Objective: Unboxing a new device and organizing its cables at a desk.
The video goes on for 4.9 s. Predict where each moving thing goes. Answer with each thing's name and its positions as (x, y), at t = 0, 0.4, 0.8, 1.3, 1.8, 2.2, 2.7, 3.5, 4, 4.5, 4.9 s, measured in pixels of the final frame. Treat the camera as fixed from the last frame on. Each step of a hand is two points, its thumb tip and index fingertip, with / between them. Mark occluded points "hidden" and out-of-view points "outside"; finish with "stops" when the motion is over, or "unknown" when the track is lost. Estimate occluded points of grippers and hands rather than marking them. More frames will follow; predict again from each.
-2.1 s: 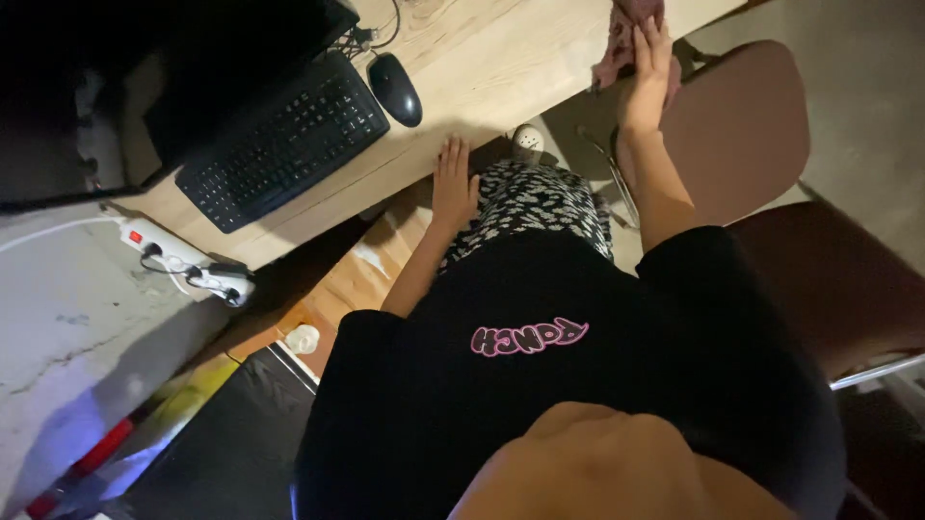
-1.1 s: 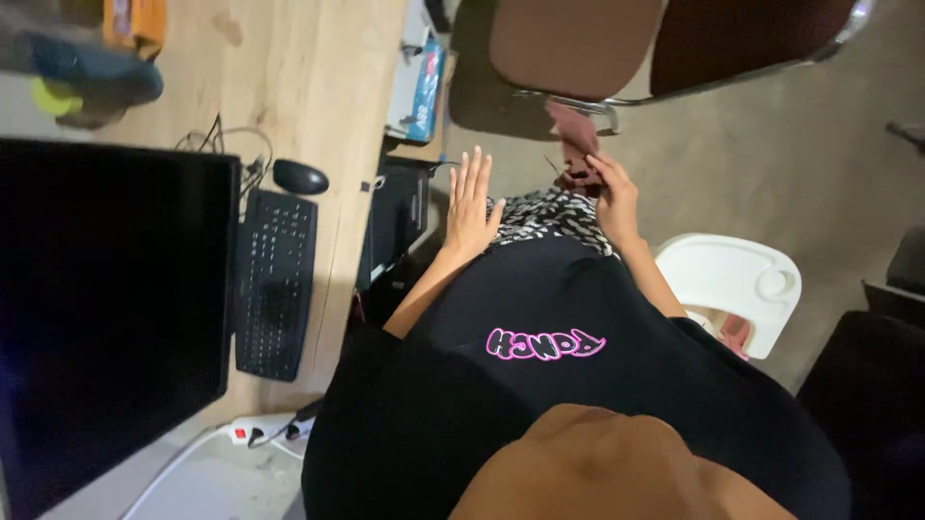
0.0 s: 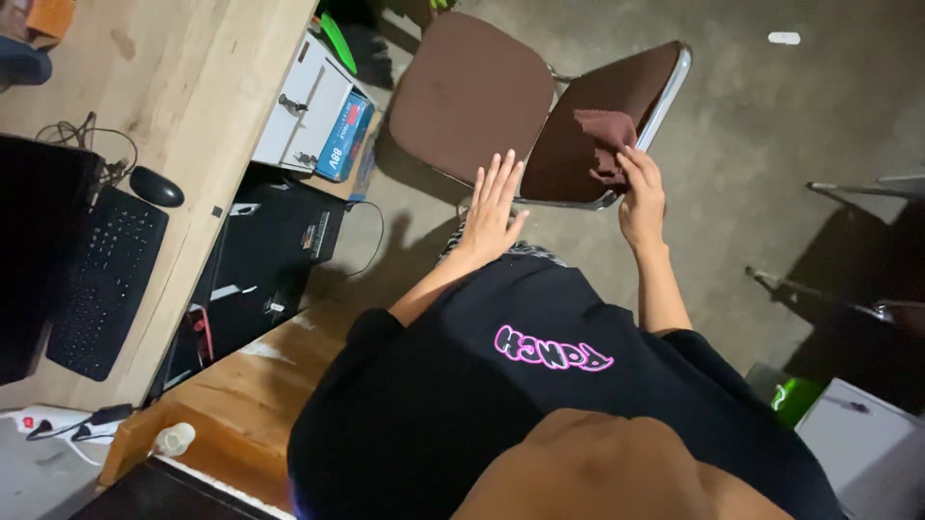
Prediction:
maroon cloth: (606, 143) (589, 185) (558, 206) (520, 182) (508, 204) (508, 230) (494, 231) (478, 252) (473, 246) (479, 262) (489, 257)
brown padded folding chair: (520, 118) (520, 118) (447, 174) (390, 207) (371, 233) (349, 261) (350, 230) (366, 241) (343, 234) (368, 242) (372, 258)
left hand: (526, 211)/(517, 159) (522, 239)/(513, 187) (524, 261)/(499, 209) (518, 278)/(483, 234) (503, 293)/(483, 252) (483, 309)/(458, 281) (463, 273)/(450, 253) (432, 278)/(411, 260) (401, 281)/(392, 271) (410, 287)/(407, 283) (417, 296)/(412, 288)
right hand: (636, 186)/(620, 155) (621, 212)/(604, 185) (589, 217)/(581, 206) (550, 182)/(541, 174) (533, 209)/(528, 199) (543, 244)/(507, 221) (519, 236)/(501, 234) (509, 263)/(481, 255) (520, 262)/(478, 251) (518, 272)/(486, 263) (523, 270)/(499, 258)

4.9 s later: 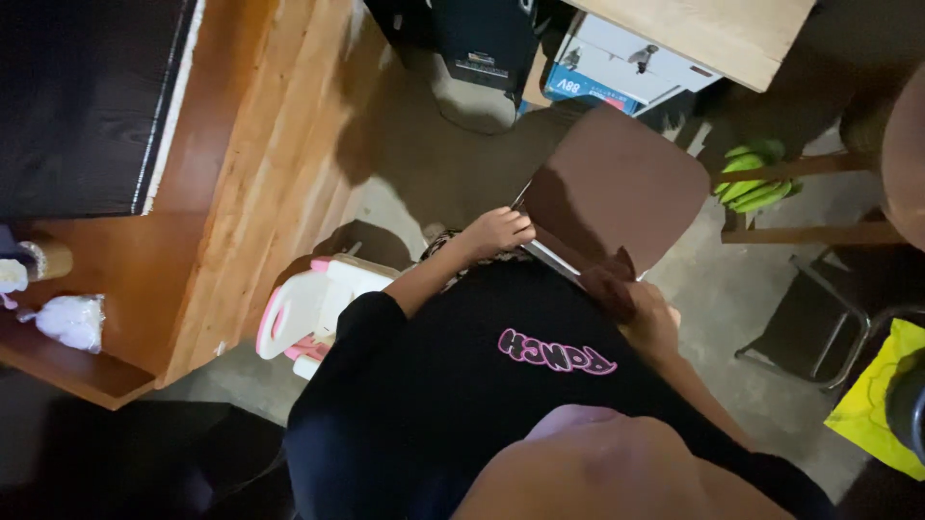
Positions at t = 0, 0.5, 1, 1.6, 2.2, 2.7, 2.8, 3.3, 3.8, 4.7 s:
maroon cloth: (610, 282) (601, 266) (570, 241) (549, 245) (554, 243) (563, 248) (562, 256) (581, 231) (612, 171) (664, 38)
brown padded folding chair: (607, 202) (574, 162) (529, 150) (517, 143) (528, 143) (537, 132) (536, 132) (534, 129) (466, 46) (466, 46)
left hand: (519, 242)/(530, 235) (509, 231)/(506, 229) (473, 251)/(475, 242) (462, 258)/(465, 248) (467, 261)/(472, 253) (473, 263)/(478, 250) (470, 268)/(478, 252) (454, 279)/(473, 245) (547, 203)/(532, 159) (575, 92)/(535, 51)
right hand: (618, 312)/(620, 290) (611, 292)/(618, 277) (582, 253)/(583, 240) (571, 257)/(561, 241) (578, 261)/(565, 240) (586, 258)/(573, 245) (584, 258)/(572, 249) (612, 237)/(582, 222) (622, 187)/(628, 165) (670, 46)/(681, 8)

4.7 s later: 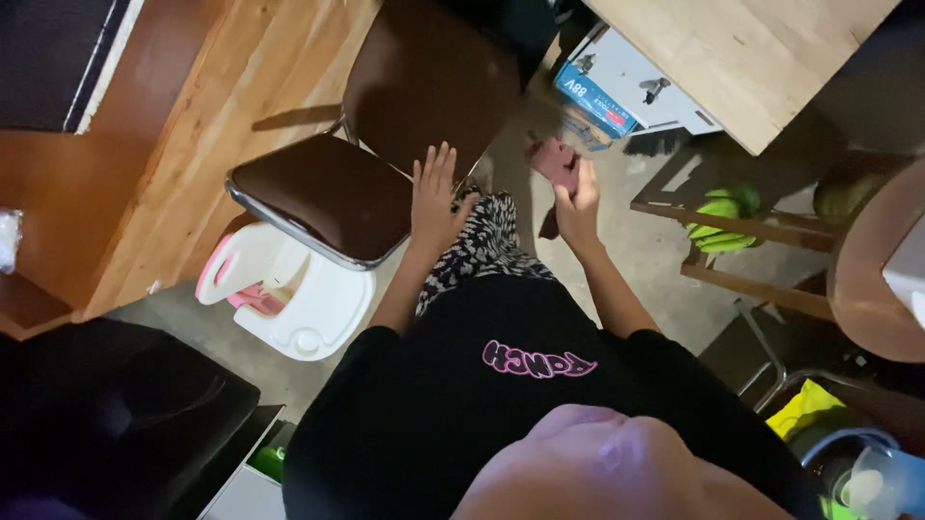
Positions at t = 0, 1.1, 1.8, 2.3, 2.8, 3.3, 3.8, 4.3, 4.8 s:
maroon cloth: (555, 170) (557, 145) (560, 168) (545, 130) (446, 23) (523, 167) (528, 135) (519, 143) (523, 152)
left hand: (477, 191)/(450, 147) (497, 45)/(479, 17) (501, 39)/(487, 18) (477, 40)/(471, 20) (412, 56)/(402, 39) (456, 58)/(447, 30) (483, 60)/(446, 70) (491, 40)/(466, 40) (447, 56)/(444, 51)
right hand: (559, 179)/(571, 153) (582, 131)/(608, 124) (586, 151)/(621, 138) (529, 139)/(562, 117) (472, 47)/outside (540, 172)/(545, 144) (567, 113)/(556, 109) (561, 124)/(556, 131) (553, 140)/(558, 142)

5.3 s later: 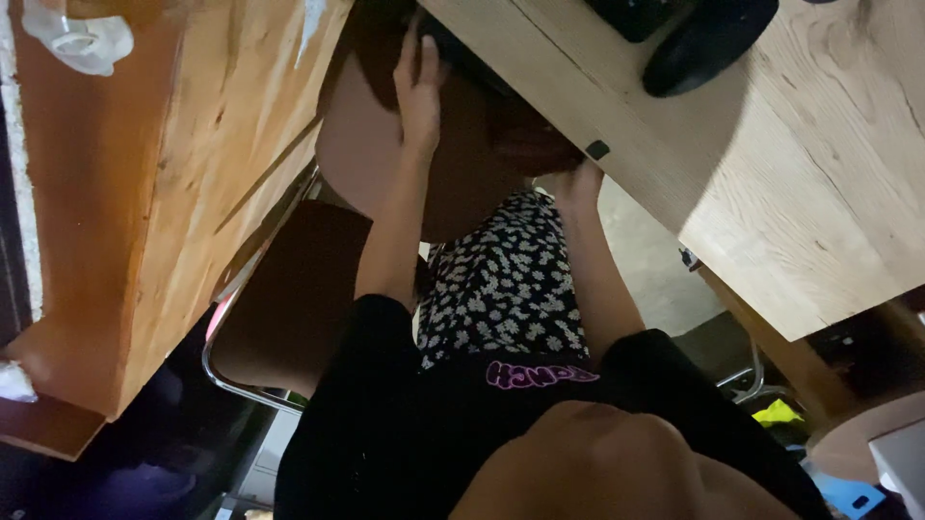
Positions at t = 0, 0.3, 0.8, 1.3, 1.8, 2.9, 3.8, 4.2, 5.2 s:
maroon cloth: (535, 147) (532, 145) (536, 142) (535, 147) (536, 138) (621, 256) (824, 76) (886, 23) outside
left hand: (426, 45)/(415, 18) (415, 45)/(411, 11) (435, 45)/(426, 9) (437, 41)/(437, 13) (440, 32)/(439, 1) (527, 245)/(542, 196) (722, 109)/(793, 35) (760, 20)/outside outside
right hand: (591, 136)/(583, 121) (595, 136)/(592, 130) (604, 140)/(599, 130) (602, 144)/(601, 135) (596, 128)/(597, 116) (628, 232)/(647, 218) (732, 76)/(793, 38) (789, 22)/outside outside

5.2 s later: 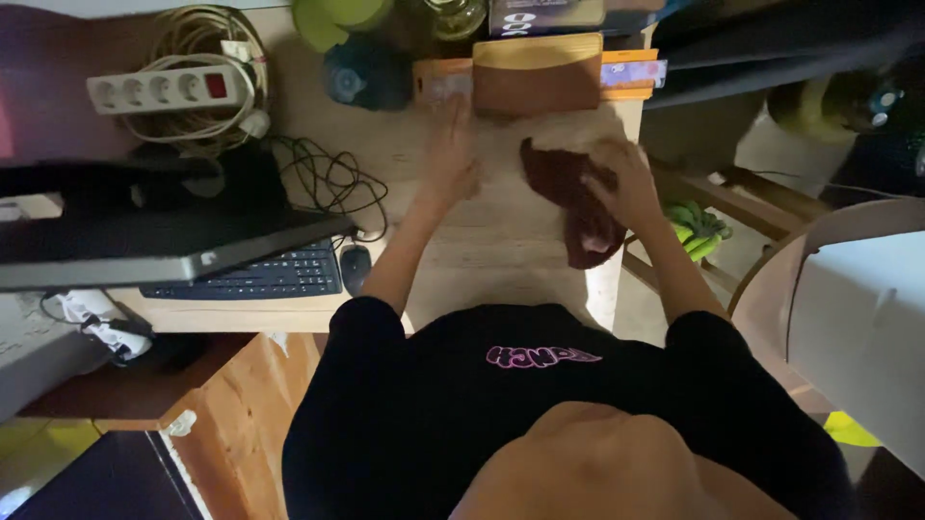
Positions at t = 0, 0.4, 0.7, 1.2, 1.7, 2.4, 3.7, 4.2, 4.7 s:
long orange box with brown case: (538, 77) (543, 67) (543, 65) (524, 110) (455, 121) (443, 112) (433, 141) stops
dark blue Gotama product box: (571, 14) (571, 14) (571, 14) (571, 14) (571, 14) (571, 14) outside (671, 159) (522, 271)
left hand: (480, 155)/(466, 97) (463, 92)/(465, 28) (456, 87)/(463, 29) (451, 142)/(446, 93) (387, 150)/(381, 107) (367, 149)/(362, 93) (511, 83)/(496, 6) (510, 223)/(514, 174) (443, 312)/(431, 278)
right hand: (584, 182)/(597, 146) (605, 96)/(626, 36) (608, 86)/(620, 34) (589, 120)/(586, 73) (519, 134)/(512, 84) (503, 133)/(498, 76) (672, 17)/outside (711, 205)/(748, 202) (569, 287)/(585, 273)

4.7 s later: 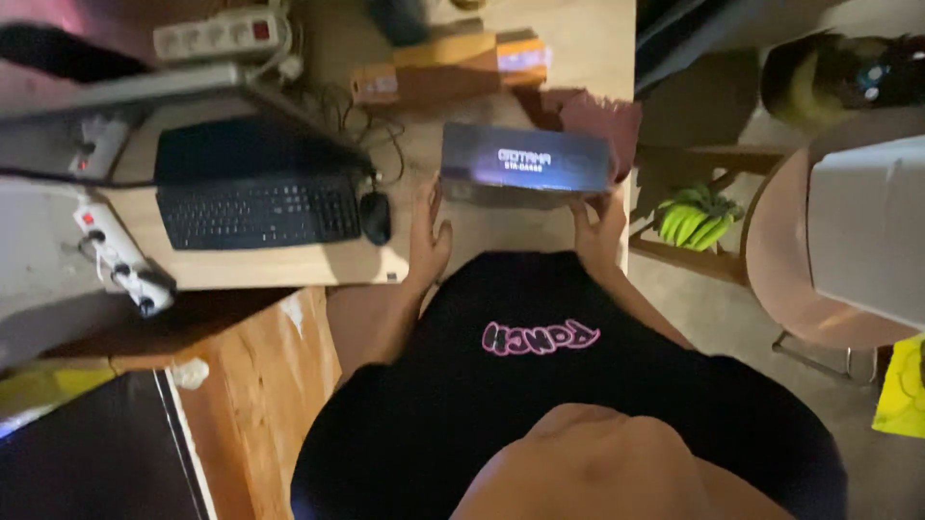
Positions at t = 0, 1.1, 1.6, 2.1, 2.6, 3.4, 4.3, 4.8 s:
dark blue Gotama product box: (525, 162) (512, 194) (538, 197) (537, 198) (538, 199) (538, 203) (535, 202) (529, 218)
left hand: (447, 224)/(434, 180) (488, 219)/(489, 172) (523, 231)/(509, 174) (521, 234)/(506, 168) (523, 235)/(509, 165) (520, 241)/(511, 166) (515, 232)/(513, 177) (509, 204)/(503, 182)
right hand: (574, 199)/(590, 184) (526, 222)/(519, 200) (551, 225)/(554, 218) (548, 223)/(553, 222) (555, 222)/(552, 222) (550, 227)/(549, 229) (545, 232)/(544, 233) (549, 233)/(554, 229)

